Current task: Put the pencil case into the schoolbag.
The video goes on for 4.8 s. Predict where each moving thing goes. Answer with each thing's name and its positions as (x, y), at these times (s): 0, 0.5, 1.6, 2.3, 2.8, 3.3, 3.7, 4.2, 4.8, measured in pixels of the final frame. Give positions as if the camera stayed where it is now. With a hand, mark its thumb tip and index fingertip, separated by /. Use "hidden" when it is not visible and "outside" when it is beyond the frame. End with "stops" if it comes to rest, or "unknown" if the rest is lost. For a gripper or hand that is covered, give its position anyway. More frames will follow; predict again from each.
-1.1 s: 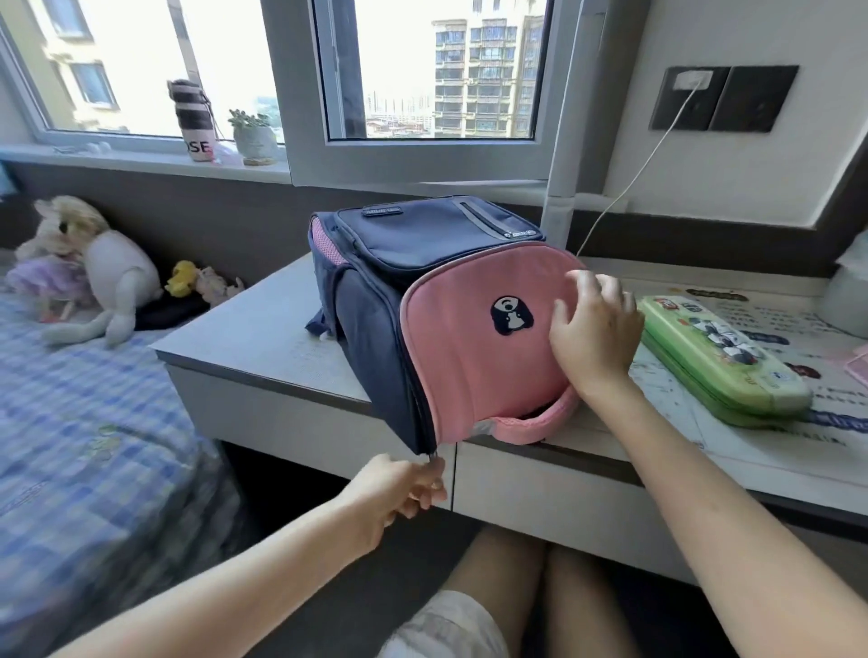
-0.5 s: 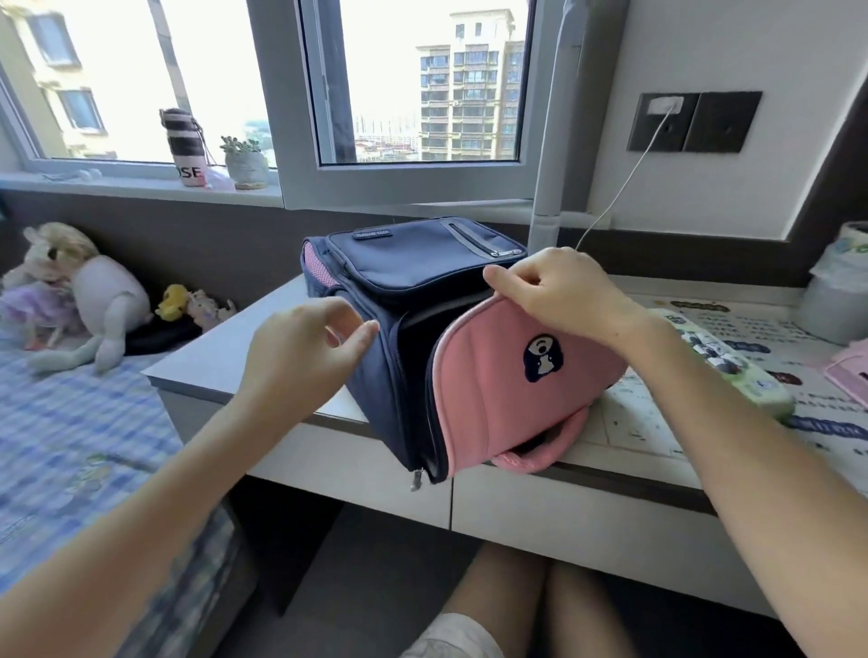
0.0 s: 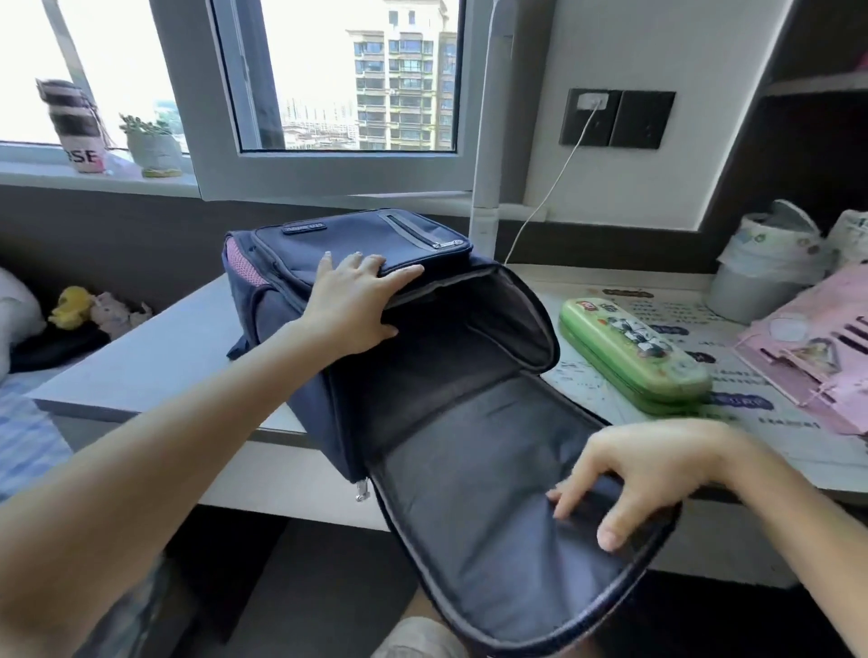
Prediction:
navy and pink schoolbag: (414, 380) (412, 364) (385, 319) (391, 346) (386, 350) (373, 319) (370, 318) (371, 317) (369, 295)
green pencil case: (632, 354) (624, 347) (398, 333) (385, 336) (385, 336) hidden hidden hidden hidden
left hand: (396, 328)/(417, 260) (381, 229)/(374, 215) (363, 180)/(355, 185) (349, 253)/(351, 239) (321, 374)/(314, 371) (331, 450)/(332, 450) (341, 447)/(340, 467) (332, 425)/(325, 442) (355, 392)/(307, 345)
right hand: (597, 550)/(545, 520) (597, 390)/(640, 318) (384, 374)/(399, 315) (483, 329)/(484, 319) (606, 322)/(579, 337) (476, 260)/(479, 253) (361, 409)/(332, 381) (315, 416)/(323, 407) (311, 298)/(327, 309)

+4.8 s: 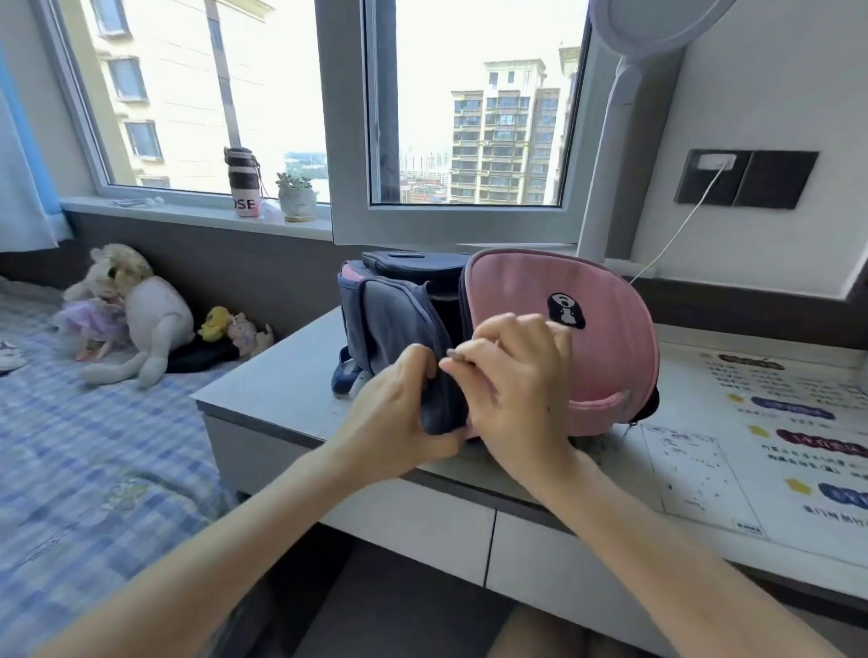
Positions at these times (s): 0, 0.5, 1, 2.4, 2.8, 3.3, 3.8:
navy and pink schoolbag: (494, 346) (483, 358) (483, 361) (479, 373) (486, 365) (445, 345) (356, 321)
left hand: (470, 435)/(429, 385) (442, 407)/(420, 357) (443, 327)/(445, 288) (581, 295)/(573, 301) (545, 309)/(536, 280) (474, 347)/(445, 320) (424, 315)/(387, 284)
right hand: (445, 345)/(457, 356) (434, 263)/(443, 270) (571, 272)/(569, 279) (648, 425)/(674, 442) (618, 399)/(633, 397) (532, 372)/(535, 361) (466, 327)/(467, 323)

